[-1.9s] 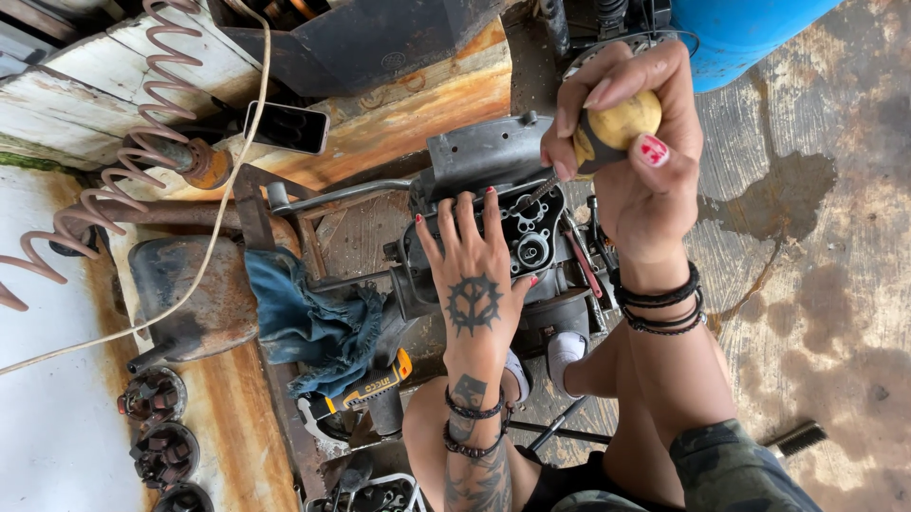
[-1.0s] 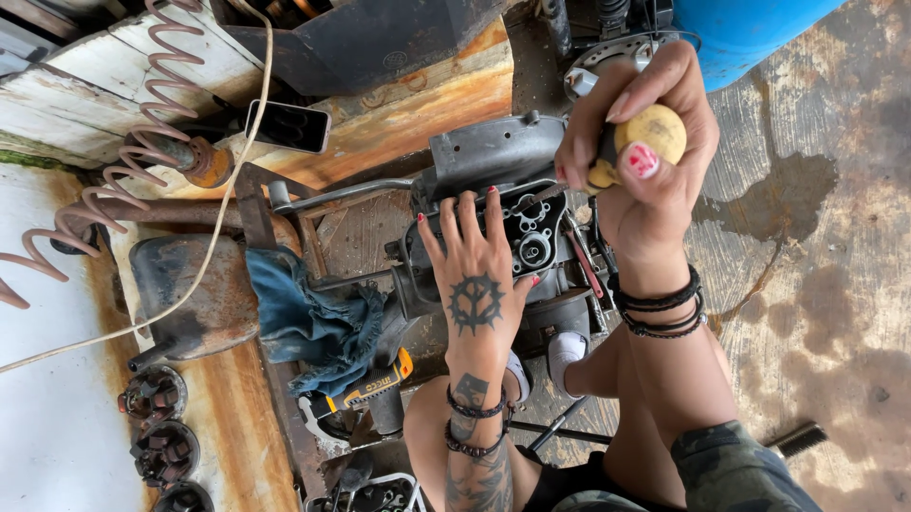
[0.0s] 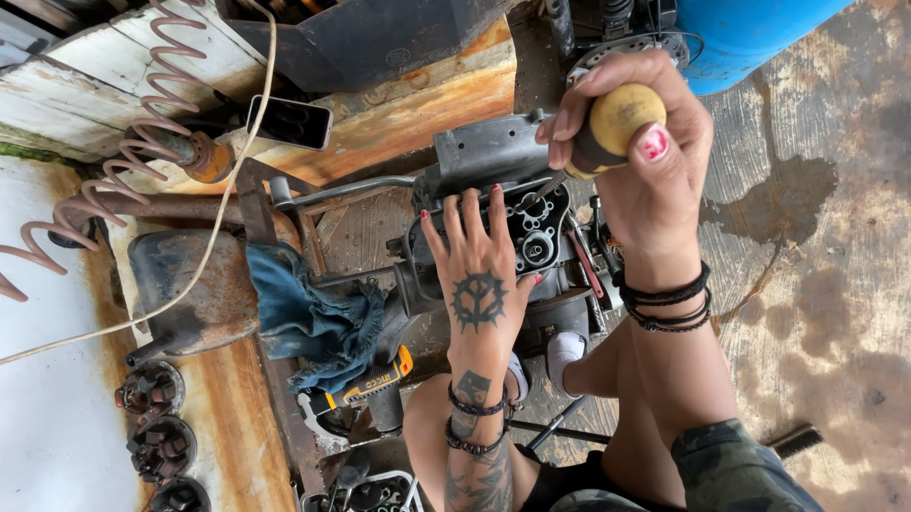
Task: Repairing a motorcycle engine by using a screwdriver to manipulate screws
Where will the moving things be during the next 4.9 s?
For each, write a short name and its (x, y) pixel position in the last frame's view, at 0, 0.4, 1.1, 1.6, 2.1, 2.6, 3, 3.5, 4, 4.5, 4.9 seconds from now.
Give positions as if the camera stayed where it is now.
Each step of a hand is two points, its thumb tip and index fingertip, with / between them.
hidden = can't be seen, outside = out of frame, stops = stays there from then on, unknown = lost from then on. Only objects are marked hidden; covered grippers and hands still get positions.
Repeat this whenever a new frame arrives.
yellow and black screwdriver: (609, 132) (634, 117) (649, 117) (646, 128) (622, 143) (679, 130) (676, 142) (674, 131) (677, 144) (674, 110) (675, 84)
left hand: (537, 277)/(494, 190) (540, 277)/(495, 190) (537, 279)/(496, 192) (538, 278)/(496, 191) (537, 277)/(496, 191) (539, 277)/(496, 190) (540, 277)/(497, 190) (537, 275)/(496, 190) (536, 277)/(497, 190) (573, 213)/(546, 190) (548, 194)/(540, 192)
right hand: (643, 139)/(590, 95) (673, 99)/(650, 75) (737, 76)/(646, 80) (699, 130)/(648, 90) (645, 135)/(610, 116) (735, 111)/(696, 97) (734, 124)/(694, 112) (717, 114)/(692, 102) (705, 137)/(688, 117) (696, 102)/(638, 101) (716, 85)/(668, 67)

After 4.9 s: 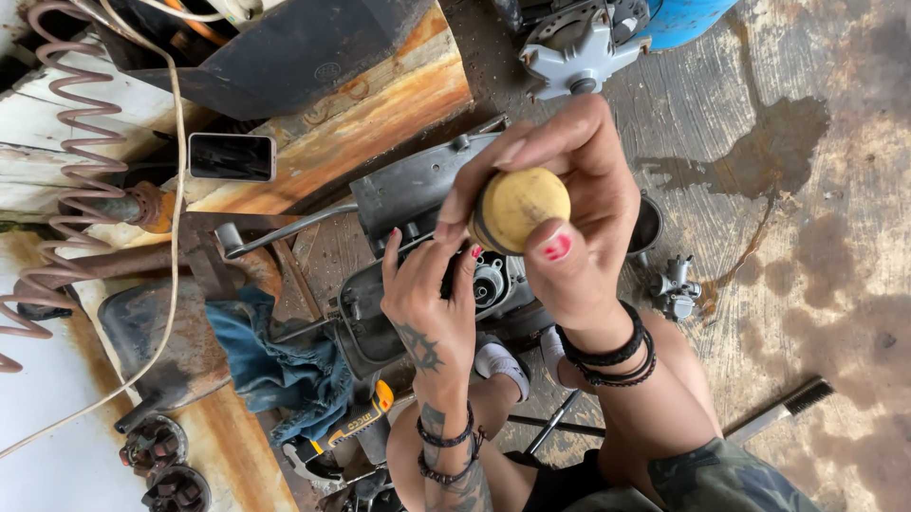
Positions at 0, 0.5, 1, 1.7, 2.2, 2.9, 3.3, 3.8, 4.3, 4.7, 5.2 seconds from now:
yellow and black screwdriver: (518, 209) (511, 244) (497, 231) (482, 254) (479, 256) (498, 250) (488, 250) (487, 245) (466, 280) (467, 272) (495, 252)
left hand: (473, 246)/(467, 242) (479, 251)/(453, 249) (480, 241)/(464, 244) (478, 241)/(453, 259) (472, 244)/(449, 235) (481, 253)/(456, 237) (467, 245)/(453, 255) (470, 246)/(456, 232) (462, 253)/(448, 246) (471, 246)/(453, 254) (476, 251)/(443, 220)
right hand: (547, 234)/(522, 167) (612, 204)/(513, 203) (528, 260)/(489, 191) (528, 244)/(472, 235) (475, 284)/(448, 242) (543, 235)/(512, 213) (535, 278)/(485, 223) (517, 271)/(466, 211) (513, 292)/(434, 259) (494, 291)/(435, 244) (521, 338)/(475, 245)

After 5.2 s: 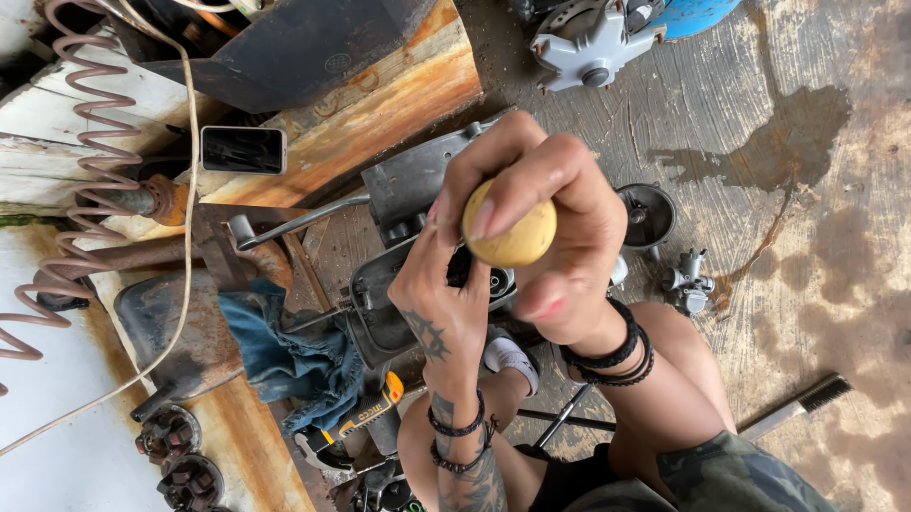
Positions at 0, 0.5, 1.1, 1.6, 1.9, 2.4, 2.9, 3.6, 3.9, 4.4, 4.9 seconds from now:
yellow and black screwdriver: (511, 228) (501, 221) (464, 244) (505, 234) (507, 220) (503, 221) (482, 270) (495, 246) (501, 251) (463, 232) (564, 191)
left hand: (487, 238)/(454, 207) (506, 266)/(461, 236) (500, 250)/(458, 236) (480, 238)/(449, 210) (484, 232)/(463, 243) (489, 235)/(474, 221) (503, 300)/(465, 237) (461, 250)/(467, 260) (464, 252)/(463, 264) (494, 238)/(470, 242) (498, 230)/(488, 216)
right hand: (539, 312)/(490, 223) (503, 276)/(508, 182) (493, 275)/(452, 217) (543, 287)/(489, 220) (488, 263)/(483, 204) (554, 213)/(480, 207) (458, 325)/(439, 250) (550, 227)/(455, 242) (544, 297)/(461, 250) (503, 229)/(431, 200) (653, 199)/(574, 146)

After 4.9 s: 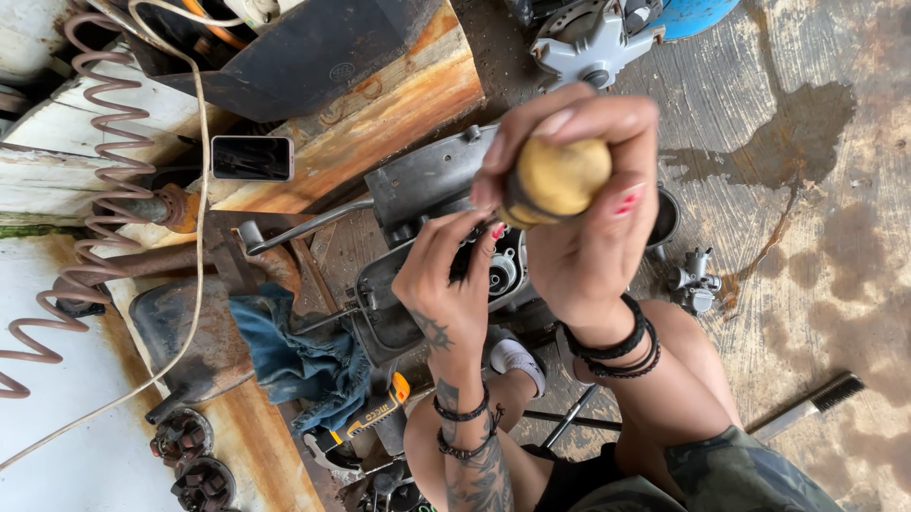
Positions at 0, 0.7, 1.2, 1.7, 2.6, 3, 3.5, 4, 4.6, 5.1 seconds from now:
yellow and black screwdriver: (548, 181) (535, 176) (539, 177) (533, 183) (534, 178) (543, 170) (522, 190) (518, 187) (533, 190) (519, 201)
right hand: (629, 185)/(558, 139) (597, 186)/(543, 135) (599, 187)/(540, 138) (588, 194)/(531, 149) (594, 186)/(541, 142) (612, 180)/(572, 126) (535, 231)/(564, 156) (530, 221)/(523, 160) (579, 192)/(530, 155) (528, 245)/(516, 178)

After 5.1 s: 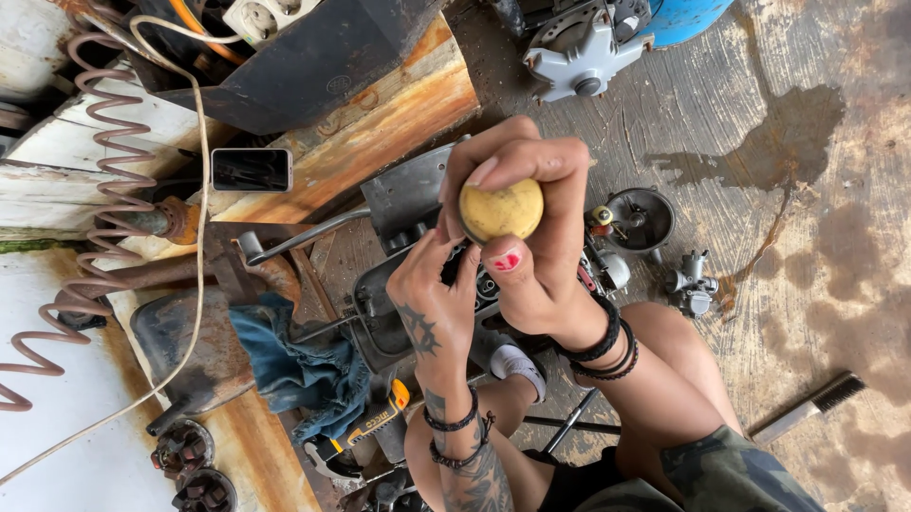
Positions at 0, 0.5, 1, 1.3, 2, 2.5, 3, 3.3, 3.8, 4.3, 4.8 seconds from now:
yellow and black screwdriver: (500, 208) (502, 209) (502, 218) (501, 223) (493, 209) (488, 232) (481, 211) (477, 233) (487, 207) (485, 213) (469, 211)
left hand: (481, 239)/(469, 233) (480, 235)/(468, 245) (480, 237)/(473, 230) (477, 239)/(471, 233) (484, 238)/(472, 232) (475, 237)/(469, 238) (478, 235)/(466, 244) (470, 234)/(460, 246) (480, 236)/(464, 242) (480, 238)/(462, 241) (474, 234)/(454, 253)
right hand: (507, 249)/(497, 186) (504, 247)/(505, 184) (507, 267)/(495, 187) (513, 266)/(492, 194) (529, 211)/(462, 185) (526, 237)/(464, 226) (512, 226)/(472, 176) (517, 223)/(458, 220) (507, 229)/(474, 176) (467, 299)/(466, 201) (473, 253)/(456, 167)

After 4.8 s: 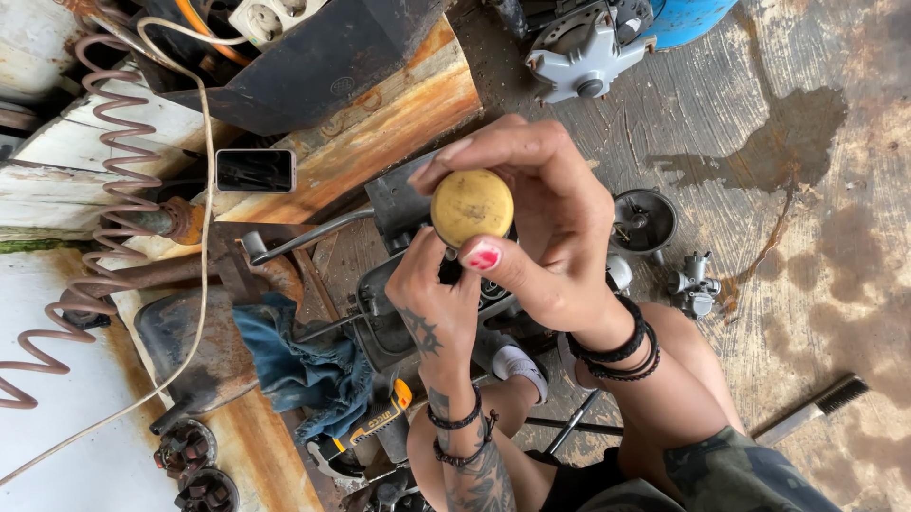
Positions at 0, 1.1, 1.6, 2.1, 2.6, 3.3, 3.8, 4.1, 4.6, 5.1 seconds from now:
yellow and black screwdriver: (473, 208) (517, 203) (522, 189) (446, 241) (474, 235) (480, 235) (479, 223) (481, 225) (489, 220) (494, 228)
left hand: (477, 233)/(457, 252) (489, 235)/(475, 236) (489, 230)/(479, 228) (478, 239)/(469, 234) (478, 240)/(459, 270) (486, 240)/(463, 243) (479, 238)/(467, 230) (471, 237)/(466, 220) (493, 234)/(473, 234) (490, 235)/(466, 248)
right hand: (477, 249)/(460, 164) (550, 205)/(498, 185) (510, 222)/(518, 155) (467, 270)/(411, 206) (508, 233)/(453, 228) (482, 281)/(468, 198) (520, 231)/(458, 227) (464, 271)/(465, 224) (537, 209)/(466, 215) (475, 267)/(463, 222)

